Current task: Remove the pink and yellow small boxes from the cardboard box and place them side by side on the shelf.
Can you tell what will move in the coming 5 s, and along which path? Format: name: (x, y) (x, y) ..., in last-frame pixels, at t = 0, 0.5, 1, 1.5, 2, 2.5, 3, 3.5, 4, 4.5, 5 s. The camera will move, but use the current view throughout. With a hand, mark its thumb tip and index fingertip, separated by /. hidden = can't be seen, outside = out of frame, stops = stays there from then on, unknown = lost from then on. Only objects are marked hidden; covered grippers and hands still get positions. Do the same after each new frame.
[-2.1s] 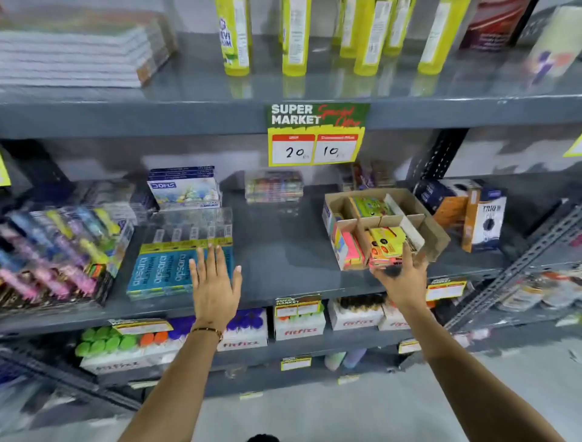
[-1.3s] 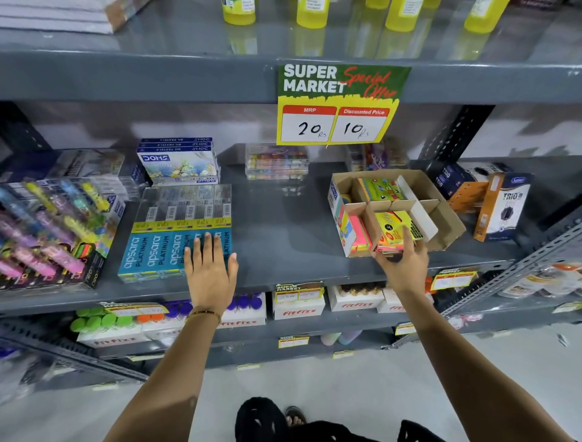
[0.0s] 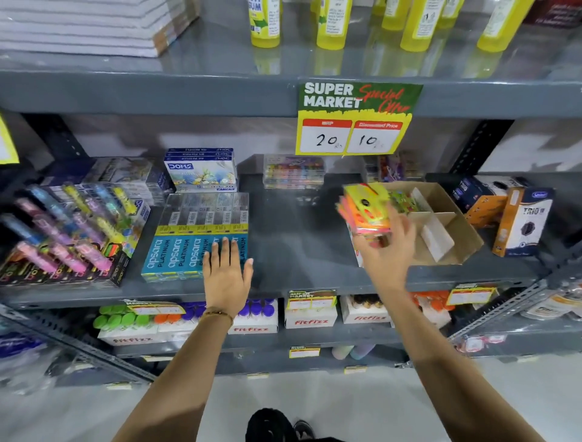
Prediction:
small yellow box: (367, 202) (313, 203) (313, 207) (278, 264) (278, 265) (278, 265) (278, 265) (278, 265) (278, 265) hidden hidden
small orange box: (362, 221) (344, 217) (327, 214) (313, 211) (312, 210) (321, 258) (315, 257) stops
small pink box: (356, 227) (334, 224) (313, 221) (294, 219) (294, 219) (294, 219) (303, 207) (272, 220) (277, 225) stops
small yellow box: hidden hidden hidden hidden hidden hidden hidden (313, 215) (311, 212) (278, 261) (281, 264)
right hand: (354, 233)/(385, 204) (294, 225)/(325, 204) (333, 226)/(320, 205) (296, 299)/(285, 285) (330, 228)/(309, 208) (334, 290)/(326, 277) (294, 221)/(321, 213) (259, 232)/(282, 230) (299, 223)/(322, 217) (257, 272)/(285, 249) (300, 220)/(320, 207)

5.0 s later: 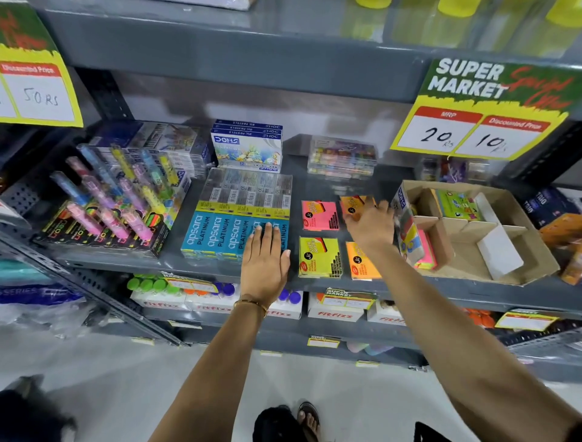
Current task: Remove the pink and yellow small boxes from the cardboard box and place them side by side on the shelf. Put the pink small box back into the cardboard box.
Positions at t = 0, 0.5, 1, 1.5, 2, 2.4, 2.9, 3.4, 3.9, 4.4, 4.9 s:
small orange box: (357, 208) (367, 213) (366, 254) (373, 257) stops
small pink box: hidden (355, 215) (355, 215) (356, 206) (317, 210) (315, 208) (316, 209) (433, 211) (476, 256) (470, 258) (478, 267)
left hand: (284, 250)/(273, 231) (284, 249)/(273, 233) (285, 249)/(273, 232) (284, 251)/(273, 231) (285, 249)/(274, 231) (285, 250)/(274, 227) (285, 249)/(274, 233) (304, 248)/(296, 238) (305, 248)/(296, 238) (305, 246)/(297, 235) (280, 251)/(269, 236)
right hand: (346, 214)/(369, 202) (352, 221)/(379, 214) (351, 253)/(379, 250) (341, 217)/(362, 217) (300, 221)/(326, 217) (301, 218)/(325, 217) (299, 225)/(327, 214) (409, 226)/(429, 213) (444, 267)/(468, 258) (466, 259)/(473, 245) (301, 252)/(328, 238)

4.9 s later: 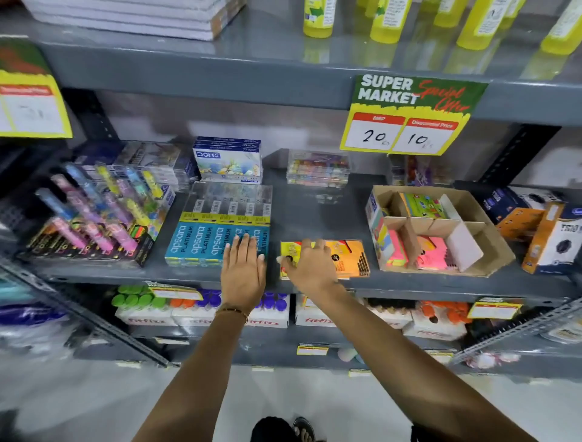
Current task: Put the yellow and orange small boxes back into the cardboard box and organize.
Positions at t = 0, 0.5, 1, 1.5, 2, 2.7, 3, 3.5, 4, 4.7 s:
small yellow box: (296, 256) (305, 242) (438, 245) (432, 248) (431, 248) (440, 248) (440, 248) hidden hidden hidden
small orange box: (347, 258) (347, 258) (347, 258) (347, 258) (347, 258) (344, 255) (370, 242) (436, 238) (436, 242) (435, 246)
left hand: (260, 254)/(250, 242) (273, 250)/(265, 239) (311, 258)/(302, 250) (311, 259)/(302, 250) (311, 257)/(303, 247) (311, 258)/(303, 248) (324, 258)/(316, 245) (340, 264)/(333, 253) (345, 258)/(336, 246) (425, 258)/(429, 246)
right hand: (280, 255)/(306, 241) (293, 260)/(314, 233) (426, 257)/(447, 246) (432, 248)/(437, 244) (439, 269)/(432, 242) (328, 270)/(355, 255) (362, 263)/(378, 251) (422, 254)/(448, 241) (428, 258)/(451, 238) (455, 256)/(444, 234)

